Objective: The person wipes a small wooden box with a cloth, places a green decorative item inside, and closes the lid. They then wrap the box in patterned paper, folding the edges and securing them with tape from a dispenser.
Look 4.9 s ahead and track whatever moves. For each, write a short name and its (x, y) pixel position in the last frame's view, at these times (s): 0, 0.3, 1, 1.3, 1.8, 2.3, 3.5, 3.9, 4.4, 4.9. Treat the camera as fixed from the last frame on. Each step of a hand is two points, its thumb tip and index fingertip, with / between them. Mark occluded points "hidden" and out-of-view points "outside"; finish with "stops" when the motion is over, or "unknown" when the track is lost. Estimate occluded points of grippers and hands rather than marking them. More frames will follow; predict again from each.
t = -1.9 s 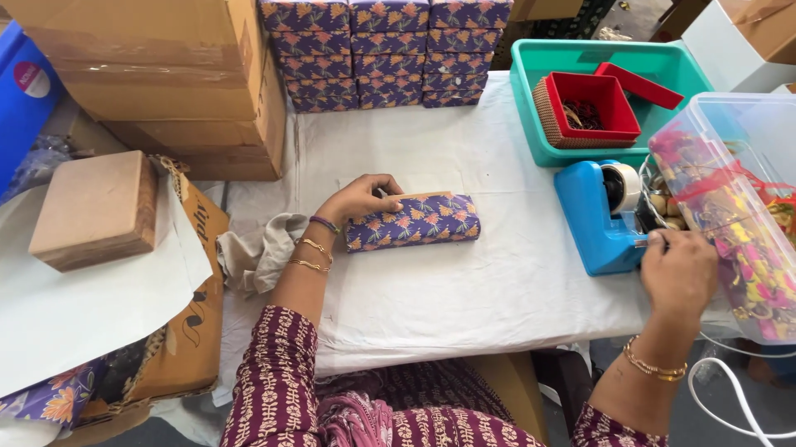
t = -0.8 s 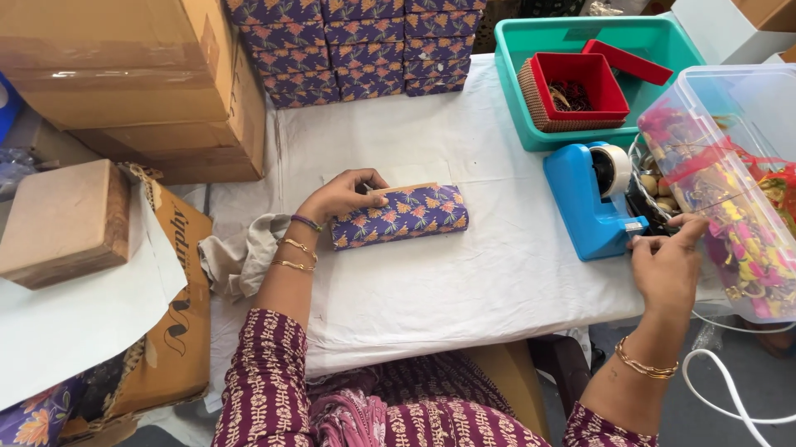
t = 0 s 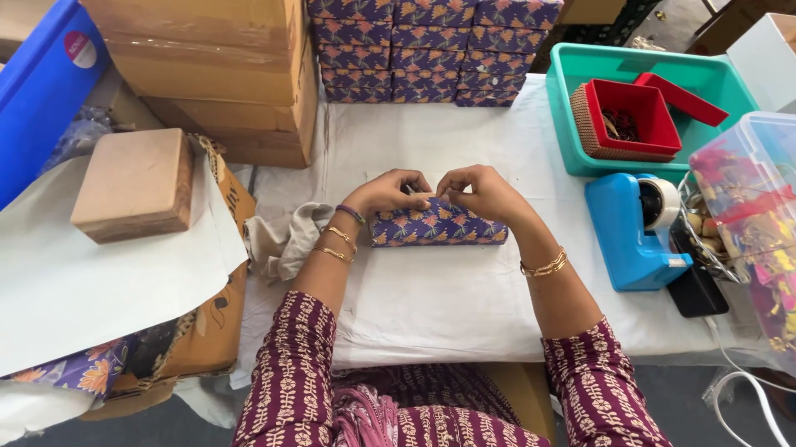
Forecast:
small box in purple floral wrapping paper: (438, 225) (437, 226) (433, 224) (436, 225) (438, 223) (437, 220) (440, 217) (436, 203) (430, 202) (429, 204)
left hand: (429, 207)/(429, 197) (430, 208)/(430, 198) (430, 209)/(430, 197) (430, 210)/(428, 183) (426, 220)/(406, 145) (424, 215)/(413, 158) (417, 209)/(414, 197) (421, 223)/(413, 192) (373, 181)/(373, 158) (383, 189)/(385, 180)
right hand: (447, 198)/(441, 197) (442, 195)/(437, 193) (443, 183)/(453, 166) (440, 198)/(437, 193) (446, 190)/(443, 169) (448, 187)/(440, 161) (456, 233)/(456, 175) (448, 225)/(439, 184) stops

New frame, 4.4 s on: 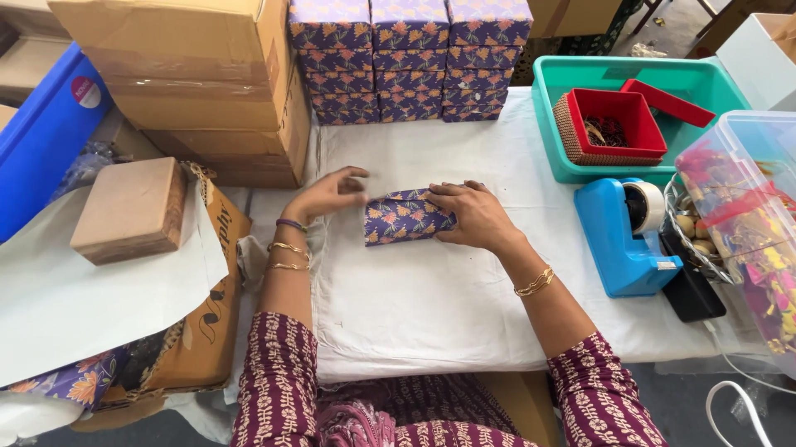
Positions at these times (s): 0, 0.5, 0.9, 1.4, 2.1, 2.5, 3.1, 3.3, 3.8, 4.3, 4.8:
small box in purple floral wrapping paper: (420, 215) (420, 216) (425, 215) (437, 212) (437, 212) (438, 212) (440, 211) (437, 212) (430, 214) (427, 218) (436, 213)
piece of clear tape: hidden hidden hidden hidden (667, 240) (676, 241) (675, 287) (661, 306) (440, 188) (429, 187) hidden
left hand: (365, 196)/(365, 174) (376, 204)/(378, 195) (417, 221)/(415, 191) (425, 237)/(418, 212) (425, 237)/(416, 213) (426, 237)/(419, 213) (424, 236)/(418, 210) (424, 236)/(421, 205) (422, 237)/(430, 164) stops
right hand: (438, 239)/(428, 196) (438, 240)/(430, 198) (437, 242)/(428, 199) (649, 218)/(653, 214) (670, 248)/(680, 254) (684, 249)/(687, 254) (675, 284)/(711, 275) (662, 297)/(685, 290) (442, 197)/(445, 178) (430, 195)/(437, 168) (435, 201)/(463, 182)

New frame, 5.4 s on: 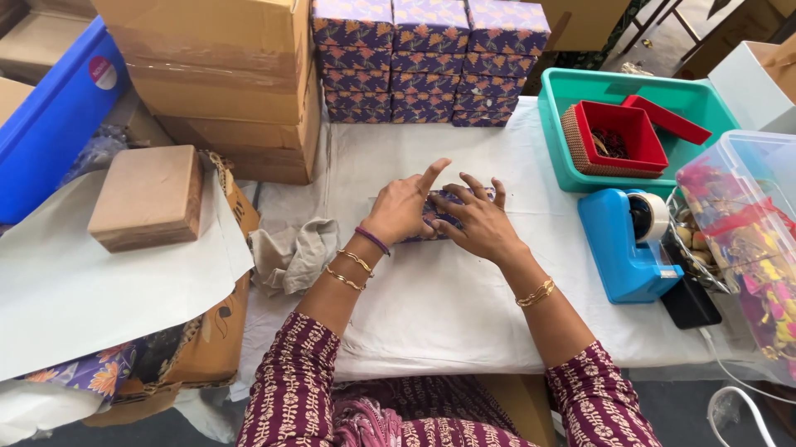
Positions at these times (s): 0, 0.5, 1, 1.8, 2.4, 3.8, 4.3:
small box in purple floral wrapping paper: (435, 214) (433, 218) (444, 179) (458, 204) (463, 209) (460, 204) (470, 225)
left hand: (432, 229)/(446, 159) (444, 196)/(418, 125) (449, 204)/(435, 154) (456, 219)/(453, 180) (467, 229)/(463, 199) (461, 227)/(456, 201) (462, 244)/(466, 215)
right hand: (435, 225)/(434, 204) (443, 257)/(444, 183) (436, 214)/(469, 165) (478, 216)/(478, 171) (478, 235)/(477, 176) (479, 228)/(505, 174) (513, 218)/(516, 223)

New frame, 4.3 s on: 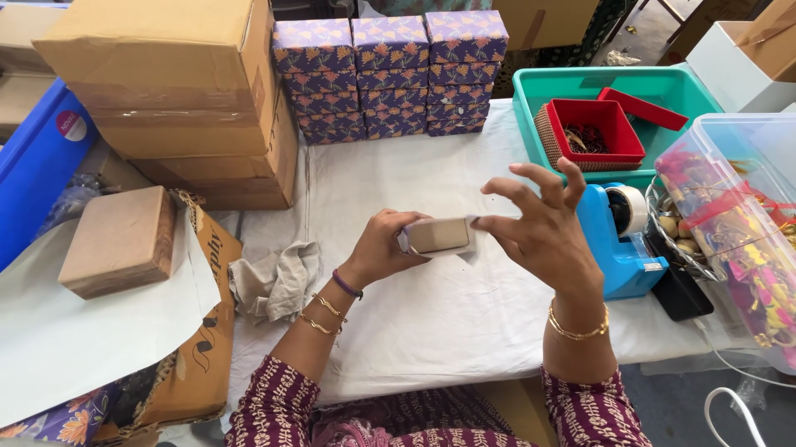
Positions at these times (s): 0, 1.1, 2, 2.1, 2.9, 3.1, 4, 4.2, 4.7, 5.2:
small box in purple floral wrapping paper: (438, 236) (427, 211) (442, 208) (441, 206) (440, 201) (447, 204) (457, 207) (454, 201) (453, 201) (464, 203)
left hand: (434, 256)/(435, 226) (430, 233)/(400, 177) (463, 213)/(422, 135) (464, 207)/(419, 134) (453, 195)/(441, 175) (451, 200)/(441, 193) (474, 229)/(454, 191) (468, 221)/(446, 186) (431, 206)/(429, 171) (441, 209)/(431, 163)
right hand: (478, 226)/(481, 231) (428, 225)/(452, 181) (437, 224)/(468, 197) (438, 225)/(473, 194) (453, 223)/(471, 181) (468, 209)/(458, 193) (478, 176)/(465, 167) (492, 175)/(494, 136) (471, 193)/(461, 192) (471, 196)/(465, 192)

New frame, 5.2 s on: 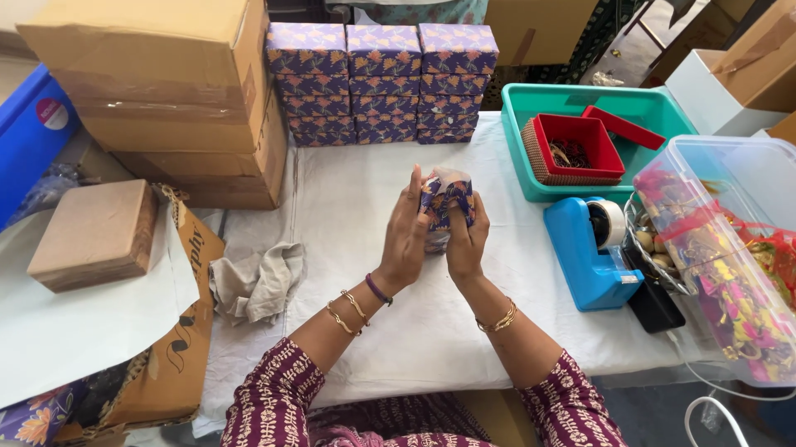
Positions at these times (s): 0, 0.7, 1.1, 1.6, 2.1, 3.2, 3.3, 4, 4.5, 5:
small box in purple floral wrapping paper: (445, 207) (441, 214) (439, 214) (423, 216) (420, 220) (410, 224) (409, 226) (416, 218) (419, 222) (423, 231)
left hand: (422, 212)/(413, 166) (433, 205)/(441, 191) (439, 208)/(443, 202) (427, 200)/(432, 195) (422, 198)/(431, 196) (388, 192)/(405, 173) (389, 202)/(404, 186) (414, 191)/(423, 193) (421, 201)/(433, 194) (414, 205)/(421, 179)
right hand: (453, 201)/(447, 197) (458, 200)/(459, 192) (455, 199)/(459, 205) (447, 215)/(449, 209) (419, 229)/(440, 210) (406, 246)/(420, 218) (407, 251)/(419, 221) (408, 242)/(419, 217) (415, 239)/(429, 210) (425, 243)/(431, 210)

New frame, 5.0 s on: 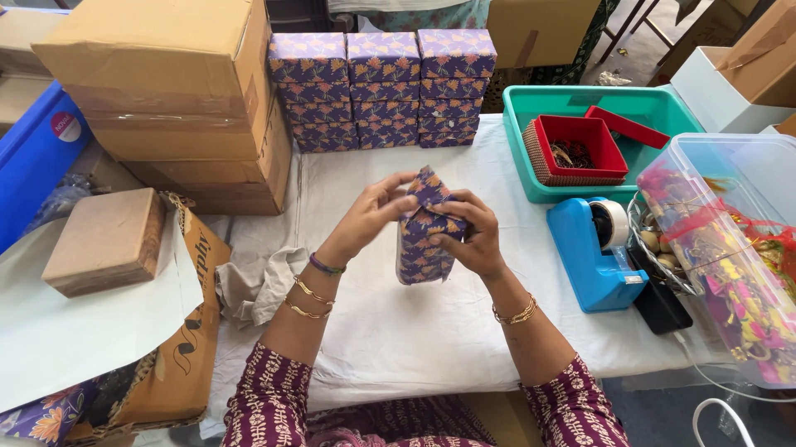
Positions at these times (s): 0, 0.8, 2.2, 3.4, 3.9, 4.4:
small box in purple floral wrapping paper: (427, 230) (429, 232) (441, 222) (412, 184) stops
left hand: (418, 204)/(425, 179) (425, 197)/(432, 187) (428, 223)/(442, 208) (415, 202)/(421, 197) stops
right hand: (429, 242)/(435, 209) (424, 251)/(431, 210) (439, 223)/(444, 196) (625, 245)/(630, 248) (635, 266)/(641, 269) (642, 265)/(645, 270)

